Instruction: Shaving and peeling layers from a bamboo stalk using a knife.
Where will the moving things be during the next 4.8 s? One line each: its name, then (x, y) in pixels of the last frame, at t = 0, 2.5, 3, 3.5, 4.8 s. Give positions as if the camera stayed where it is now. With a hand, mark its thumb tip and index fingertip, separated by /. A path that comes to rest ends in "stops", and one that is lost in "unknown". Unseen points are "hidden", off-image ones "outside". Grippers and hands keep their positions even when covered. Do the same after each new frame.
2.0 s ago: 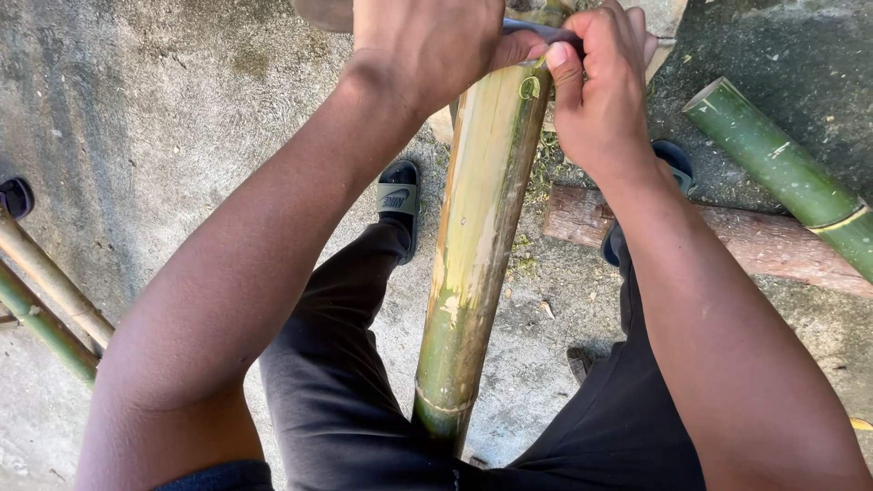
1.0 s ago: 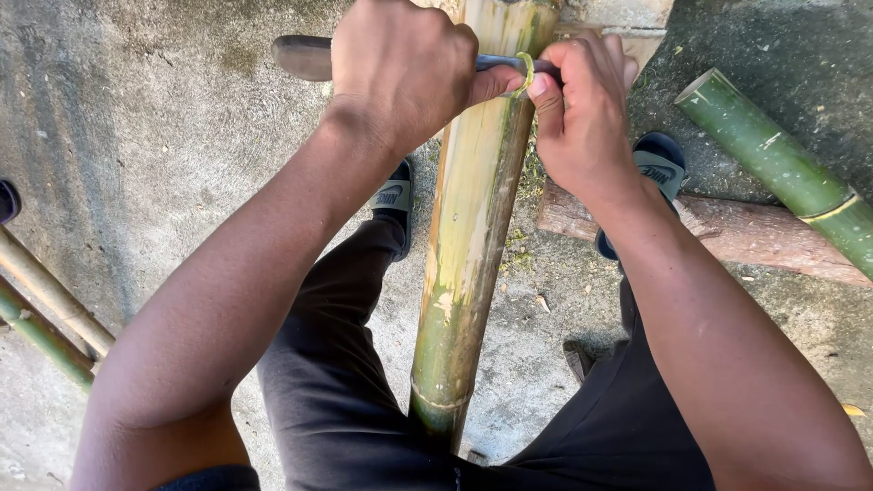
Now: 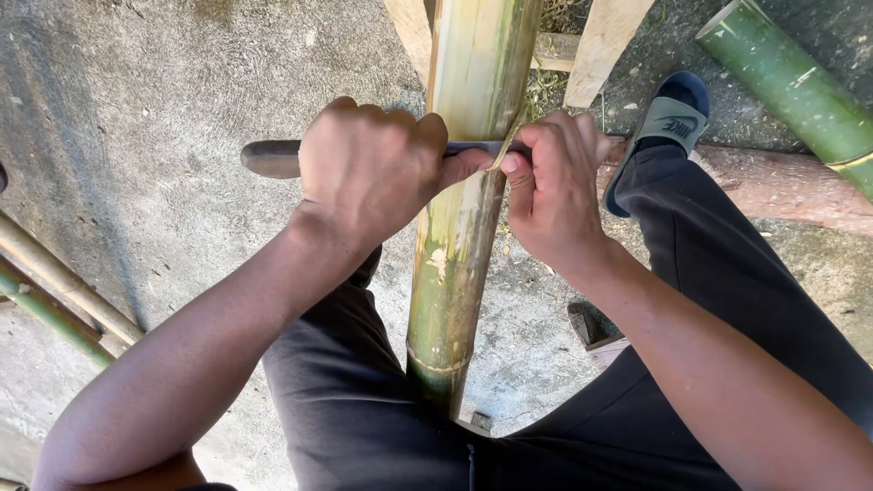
knife with dark wooden handle: (457, 147) outside outside outside outside
left hand: (487, 169)/(402, 169) outside outside outside outside
right hand: (503, 150)/(515, 148) outside outside outside outside

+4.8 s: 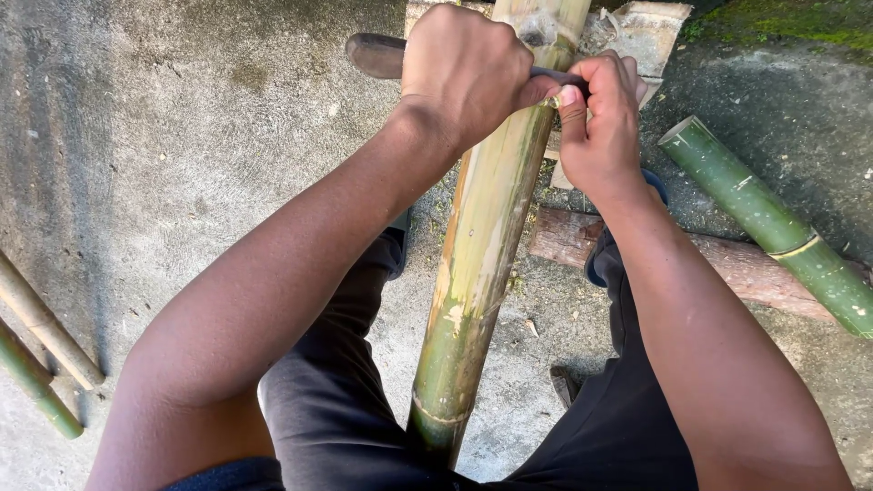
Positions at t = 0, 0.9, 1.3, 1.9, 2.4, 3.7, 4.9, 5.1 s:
knife with dark wooden handle: (539, 72) (539, 102) (538, 73) (543, 21) (533, 28) (536, 67) (532, 80) (534, 74)
left hand: (549, 96)/(480, 86) (550, 123)/(468, 124) (559, 93)/(489, 81) (563, 43)/(501, 18) (563, 48)/(488, 45) (559, 90)/(489, 79) (557, 98)/(490, 89) (557, 94)/(484, 90)
right hand: (567, 87)/(572, 84) (563, 113)/(567, 110) (567, 86)/(574, 85) (567, 44)/(583, 42) (574, 54)/(585, 41) (562, 85)/(577, 76) (562, 95)/(576, 84) (562, 92)/(577, 81)

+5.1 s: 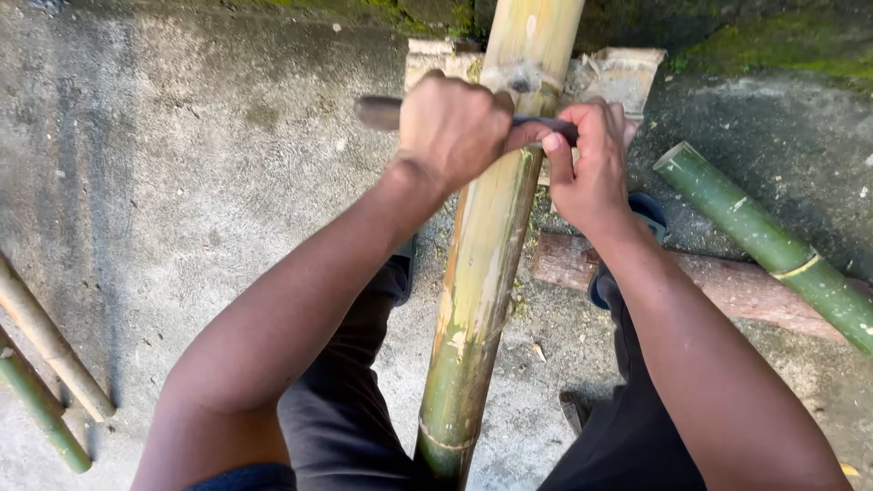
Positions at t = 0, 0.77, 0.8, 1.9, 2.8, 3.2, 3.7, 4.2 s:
knife with dark wooden handle: (521, 120) (529, 113) (530, 119) (521, 128) (523, 117) (518, 121) (514, 146) (515, 160)
left hand: (542, 138)/(476, 134) (546, 135)/(483, 128) (546, 137)/(483, 130) (539, 149)/(470, 151) (543, 139)/(479, 137) (537, 143)/(470, 147) (536, 165)/(470, 164) (530, 143)/(474, 161)
right hand: (549, 135)/(562, 125) (548, 127)/(565, 120) (548, 130)/(565, 123) (544, 139)/(557, 134) (546, 131)/(557, 122) (544, 136)/(552, 128) (536, 158)/(550, 147) (538, 158)/(547, 149)

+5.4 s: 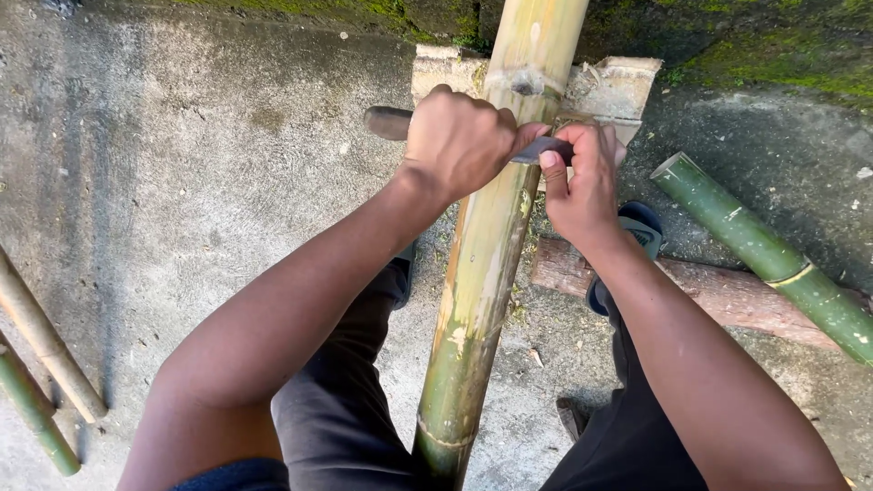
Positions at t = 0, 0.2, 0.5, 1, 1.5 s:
knife with dark wooden handle: (525, 153) (521, 161) (517, 176) (506, 216) (489, 283)
left hand: (544, 136)/(482, 150) (539, 141)/(483, 156) (534, 161)/(476, 174) (522, 206)/(468, 216) (498, 280)/(450, 285)
right hand: (544, 151)/(557, 143) (543, 160)/(554, 150) (537, 173)/(548, 165) (527, 215)/(538, 208) (511, 279)/(521, 275)

